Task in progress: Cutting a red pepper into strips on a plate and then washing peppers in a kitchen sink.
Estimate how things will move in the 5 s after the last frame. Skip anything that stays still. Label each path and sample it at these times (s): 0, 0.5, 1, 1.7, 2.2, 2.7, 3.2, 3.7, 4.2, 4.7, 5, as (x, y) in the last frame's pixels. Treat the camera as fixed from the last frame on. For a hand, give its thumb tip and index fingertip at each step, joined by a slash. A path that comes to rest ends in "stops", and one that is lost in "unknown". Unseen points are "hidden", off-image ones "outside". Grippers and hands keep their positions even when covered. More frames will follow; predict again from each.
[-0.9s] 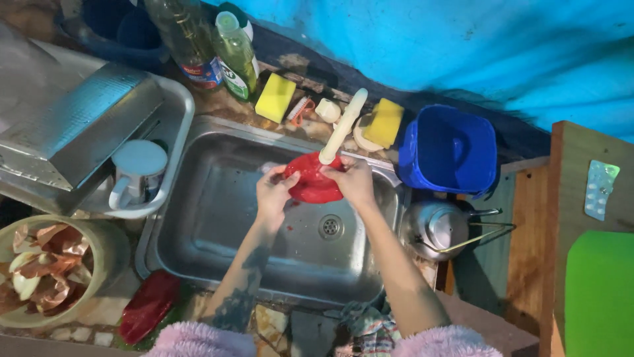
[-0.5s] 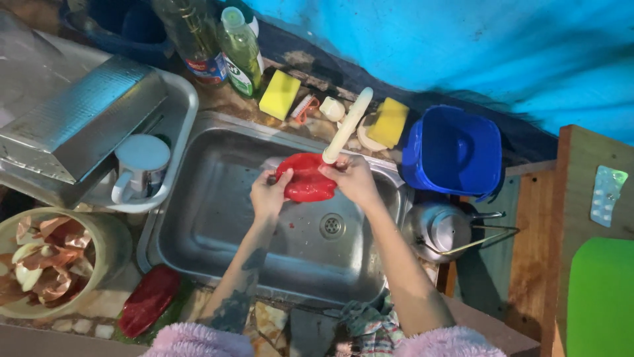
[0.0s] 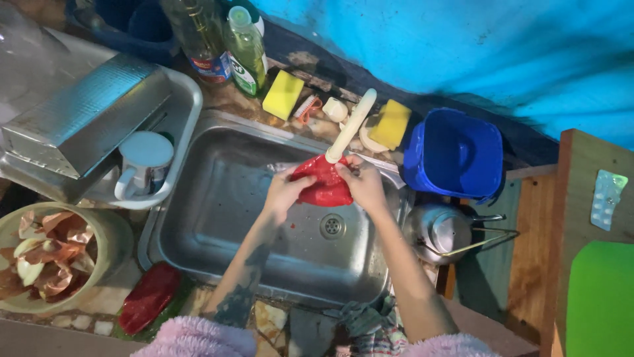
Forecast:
bright red lobed pepper half: (322, 182) (325, 180) (310, 174) (296, 158) (294, 155) (285, 168) (253, 229) (236, 250) (305, 263) (262, 282) (195, 309)
stacked dark red and green pepper pieces: (153, 299) (153, 299) (153, 299) (153, 299) (153, 299) (153, 299) (153, 299) (153, 299) (157, 293) (166, 289) (169, 286)
left hand: (308, 178)/(311, 169) (316, 181)/(317, 174) (293, 172)/(288, 167) (286, 167)/(287, 164) (276, 162)/(277, 148) (271, 179)/(267, 165) (230, 235)/(244, 218) (223, 254)/(215, 241) (145, 324)/(127, 306) (137, 339)/(108, 322) (136, 335)/(115, 322)
right hand: (338, 166)/(338, 167) (336, 163)/(334, 155) (323, 172)/(322, 168) (312, 173)/(316, 162) (318, 161)/(321, 162) (311, 179)/(316, 168) (341, 117)/(331, 108) (292, 208)/(296, 199) (310, 265)/(318, 229) (260, 286)/(268, 262) (193, 311)/(204, 284)

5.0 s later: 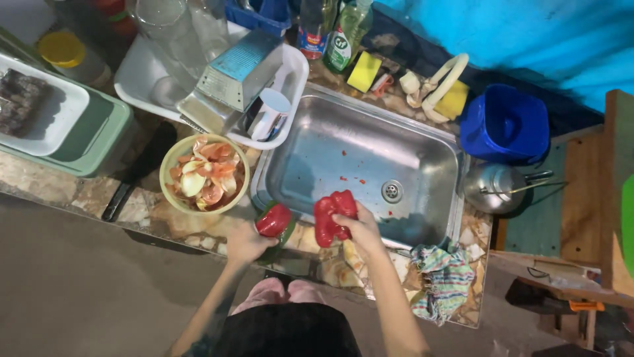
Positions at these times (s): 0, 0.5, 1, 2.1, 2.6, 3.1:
bright red lobed pepper half: (335, 217) (312, 205) (350, 193) (410, 186) (426, 163) (388, 188)
stacked dark red and green pepper pieces: (275, 223) (308, 232) (341, 145) (405, 153) (422, 119) (386, 161)
left hand: (277, 242)/(257, 235) (288, 220)/(294, 198) (351, 182)/(345, 166) (337, 201)/(331, 193) (331, 202)/(330, 194) (319, 207)/(324, 200)
right hand: (336, 217)/(339, 200) (318, 207)/(327, 186) (351, 194)/(346, 174) (407, 185)/(414, 174) (426, 162)/(428, 147) (387, 182)/(393, 178)

